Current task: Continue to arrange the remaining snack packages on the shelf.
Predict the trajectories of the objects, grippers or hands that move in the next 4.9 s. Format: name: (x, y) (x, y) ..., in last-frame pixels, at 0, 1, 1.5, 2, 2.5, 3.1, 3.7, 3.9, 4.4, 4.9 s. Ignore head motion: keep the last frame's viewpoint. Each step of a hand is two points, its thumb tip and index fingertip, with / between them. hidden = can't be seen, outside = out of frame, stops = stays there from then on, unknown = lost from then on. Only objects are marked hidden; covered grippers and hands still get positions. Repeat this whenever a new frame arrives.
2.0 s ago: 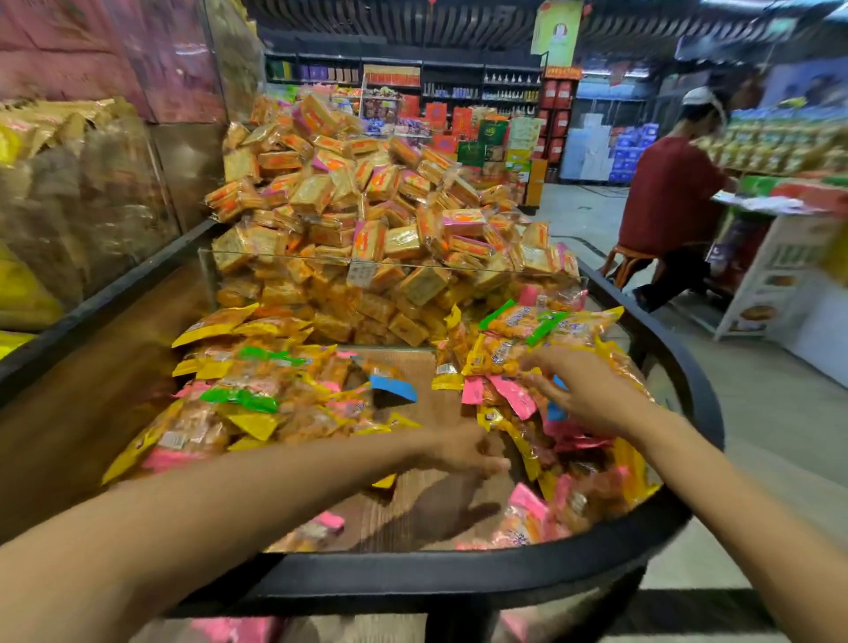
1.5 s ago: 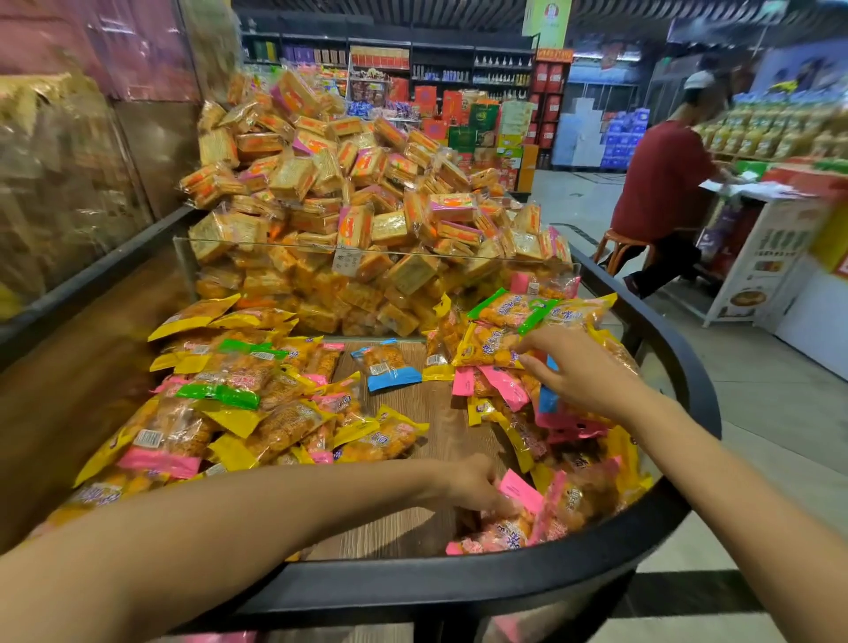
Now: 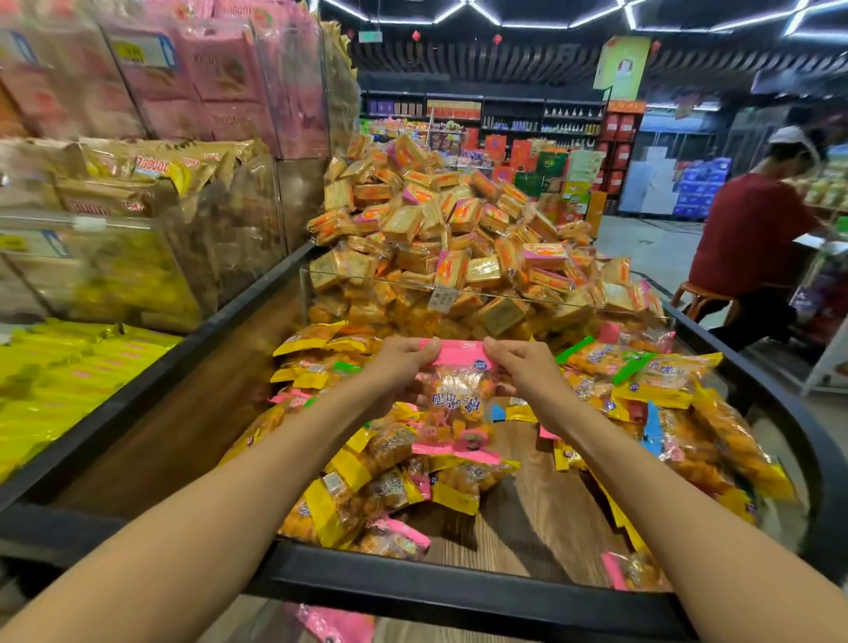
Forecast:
pink-edged snack packet: (454, 398) (456, 350) (460, 337) (460, 371) (461, 387) (451, 357) (463, 351) (439, 395) (441, 433) (472, 448)
left hand: (442, 339)/(455, 356) (447, 405)/(445, 373) (461, 327)/(442, 329) (454, 332)/(470, 358) (443, 330)/(460, 341) (448, 327)/(449, 339) (458, 372)/(429, 341) (432, 402)/(429, 378) (419, 411)/(421, 401) (638, 506)/(595, 514)
right hand: (483, 337)/(482, 368) (470, 411)/(456, 379) (459, 382)/(472, 332) (492, 324)/(486, 334) (487, 331)/(479, 353) (459, 406)/(450, 371) (462, 397)/(458, 371) (510, 357)/(517, 337) (626, 377)/(619, 362) (645, 407)/(642, 387)

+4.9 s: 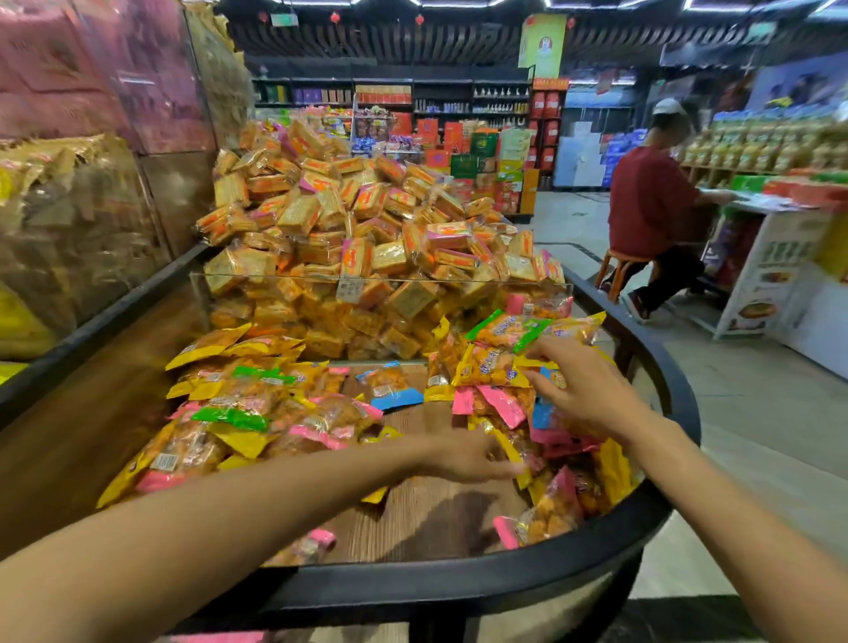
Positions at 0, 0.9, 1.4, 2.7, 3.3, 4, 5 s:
pink-edged snack packet: (543, 514) (369, 391) (361, 374) (347, 381) (360, 359) (351, 335) (336, 368)
left hand: (525, 468)/(491, 482) (363, 385)/(353, 393) (348, 367)/(345, 366) (323, 327)/(338, 343) (337, 417)/(338, 385) (332, 393)/(315, 369) (331, 321)/(355, 358)
right hand: (526, 372)/(525, 354) (444, 323)/(443, 323) (375, 321)/(380, 352) (362, 321)/(354, 334) (354, 324)/(357, 332) (359, 392)/(373, 335) (356, 314)/(351, 331)

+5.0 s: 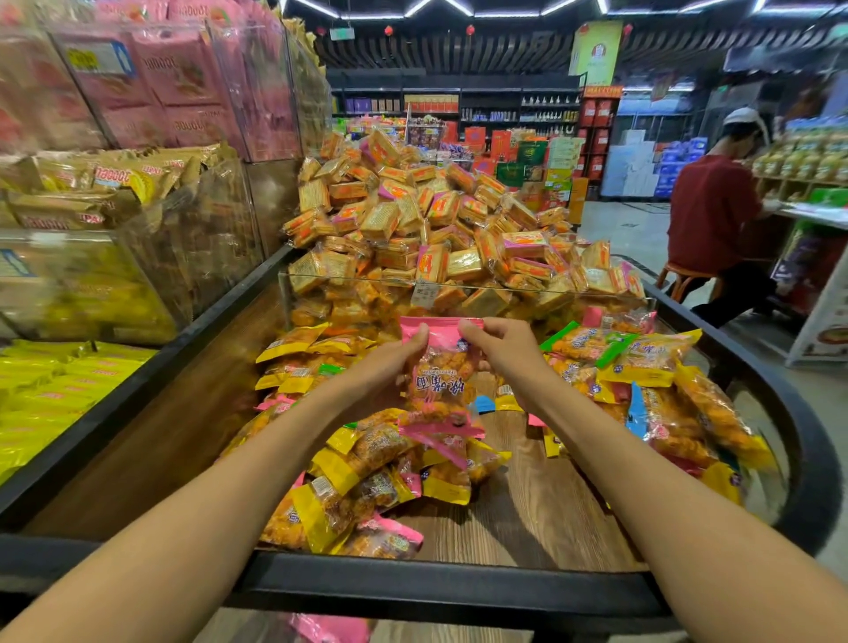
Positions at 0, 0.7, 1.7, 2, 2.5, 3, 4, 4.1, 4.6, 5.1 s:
pink-edged snack packet: (440, 371) (436, 377) (426, 342) (416, 372) (400, 414) stops
blue-edged snack packet: (661, 415) (661, 415) (661, 415) (661, 415) (661, 415) (661, 415) (546, 388) (496, 383) (454, 397) (450, 388)
left hand: (435, 325)/(454, 363) (409, 324)/(425, 342) (434, 354)/(417, 339) (410, 374)/(398, 357) (393, 404)/(375, 403) (608, 393)/(585, 403) (534, 384)/(521, 379) (484, 374)/(478, 369) (449, 370)/(444, 372) (440, 342)/(443, 349)
right hand: (457, 320)/(452, 336) (453, 328)/(449, 351) (452, 389)/(449, 351) (478, 362)/(476, 335) (642, 360)/(636, 350) (747, 403)/(743, 404) (645, 369)/(636, 353) (576, 355)/(569, 342) (479, 349)/(475, 354) (468, 340)/(474, 355)

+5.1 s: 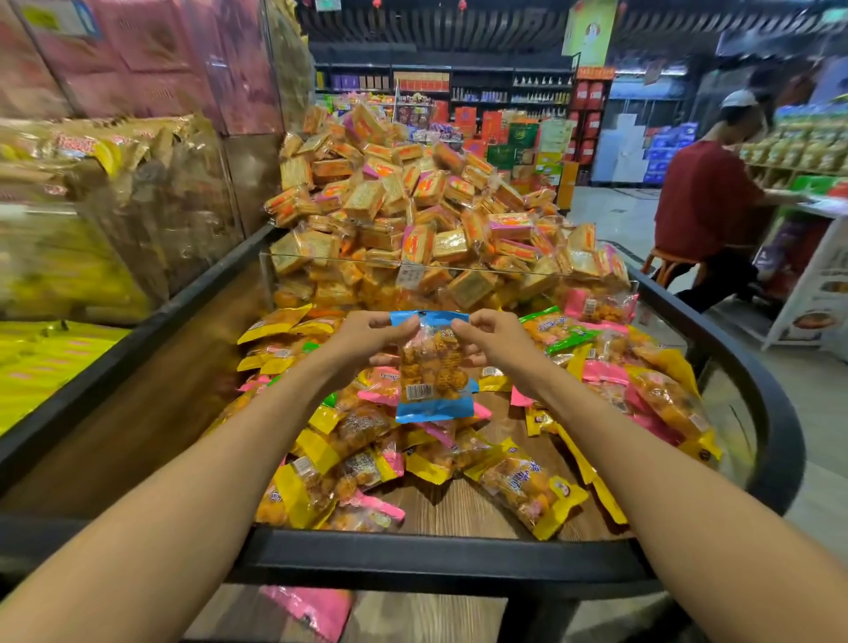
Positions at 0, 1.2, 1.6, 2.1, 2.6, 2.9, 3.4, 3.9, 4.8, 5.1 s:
blue-edged snack packet: (432, 367) (436, 329) (445, 319) (442, 349) (435, 366) (429, 350) (424, 326) (380, 315) (335, 371) (366, 387)
left hand: (422, 322)/(425, 329) (416, 378)/(415, 333) (438, 321)/(421, 305) (433, 315)/(448, 335) (421, 301)/(436, 326) (404, 287)/(420, 314) (434, 328)/(425, 318) (378, 322)/(359, 299) (419, 353)/(414, 337) (512, 470)/(551, 443)
right hand: (450, 320)/(456, 335) (450, 375)/(457, 328) (444, 349)/(445, 303) (468, 293)/(470, 297) (458, 304)/(448, 324) (470, 290)/(443, 323) (448, 380)/(434, 357) (456, 343)/(455, 339) (549, 344)/(544, 332) (573, 360)/(564, 347)

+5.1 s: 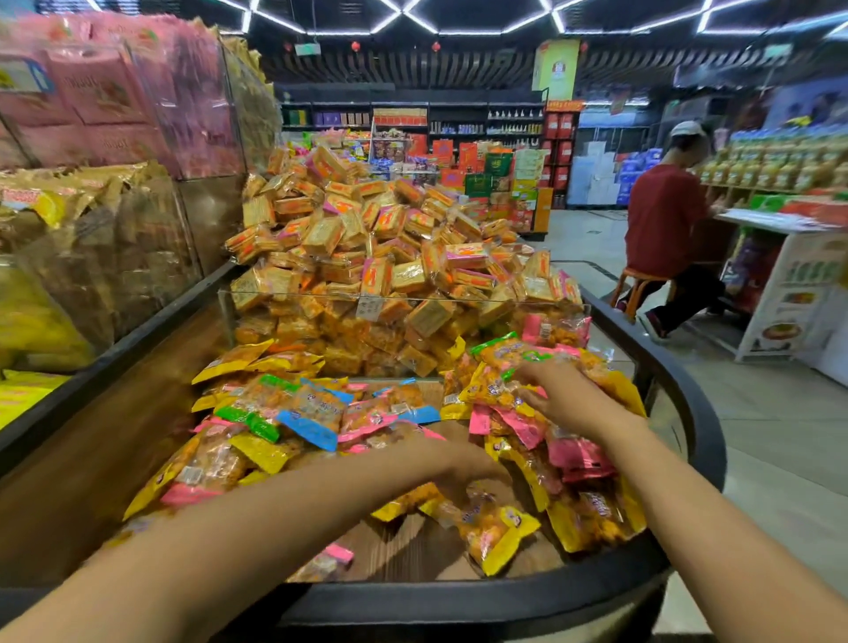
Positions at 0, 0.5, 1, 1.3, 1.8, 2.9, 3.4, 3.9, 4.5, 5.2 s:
yellow-edged snack packet: (485, 525) (491, 539) (408, 428) (351, 387) (364, 394) (356, 387) (350, 354) (363, 343) (335, 362) (356, 390)
left hand: (464, 502)/(505, 471) (492, 550)/(500, 520) (424, 432)/(388, 407) (367, 376)/(321, 377) (374, 358)/(345, 381) (327, 326)/(322, 358) (344, 334)/(346, 346) (354, 376)/(337, 341) (328, 323)/(355, 349) (342, 329)/(355, 349)
right hand: (518, 387)/(511, 374) (513, 385)/(514, 390) (477, 388)/(473, 376) (396, 334)/(398, 340) (378, 342)/(385, 367) (377, 334)/(364, 355) (373, 408)/(380, 357) (375, 388)/(381, 357) (360, 345)/(365, 334) (381, 328)/(379, 350)

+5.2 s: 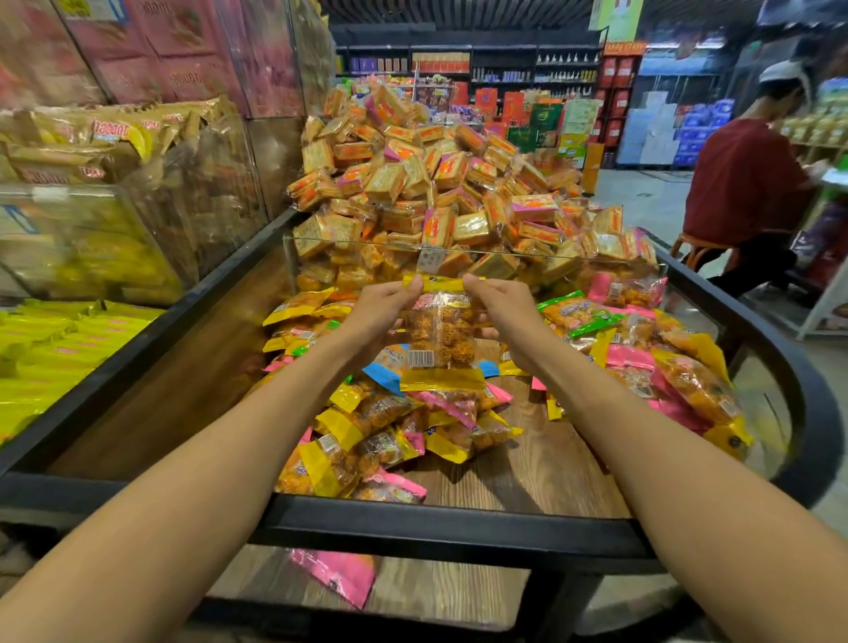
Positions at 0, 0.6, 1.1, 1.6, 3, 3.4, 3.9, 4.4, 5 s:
yellow-edged snack packet: (441, 334) (415, 317) (441, 291) (375, 304) (380, 346) (380, 346) hidden hidden hidden
yellow-edged snack packet: (700, 392) (700, 392) (700, 392) (700, 392) (700, 392) (683, 378) (467, 341) (456, 360) (443, 355)
left hand: (426, 273)/(437, 294) (388, 264)/(392, 285) (428, 341)/(413, 304) (373, 299)/(350, 285) (704, 339)/(671, 368) (672, 353)/(652, 340) (463, 318)/(447, 292) (445, 329)/(443, 315) (426, 302)/(426, 315)
right hand: (463, 275)/(456, 298) (425, 351)/(434, 323) (449, 334)/(455, 310) (467, 313)/(470, 300) (771, 386)/(767, 383) (754, 373)/(748, 371) (510, 301)/(510, 299) (467, 301)/(469, 320) (459, 297)/(455, 315)

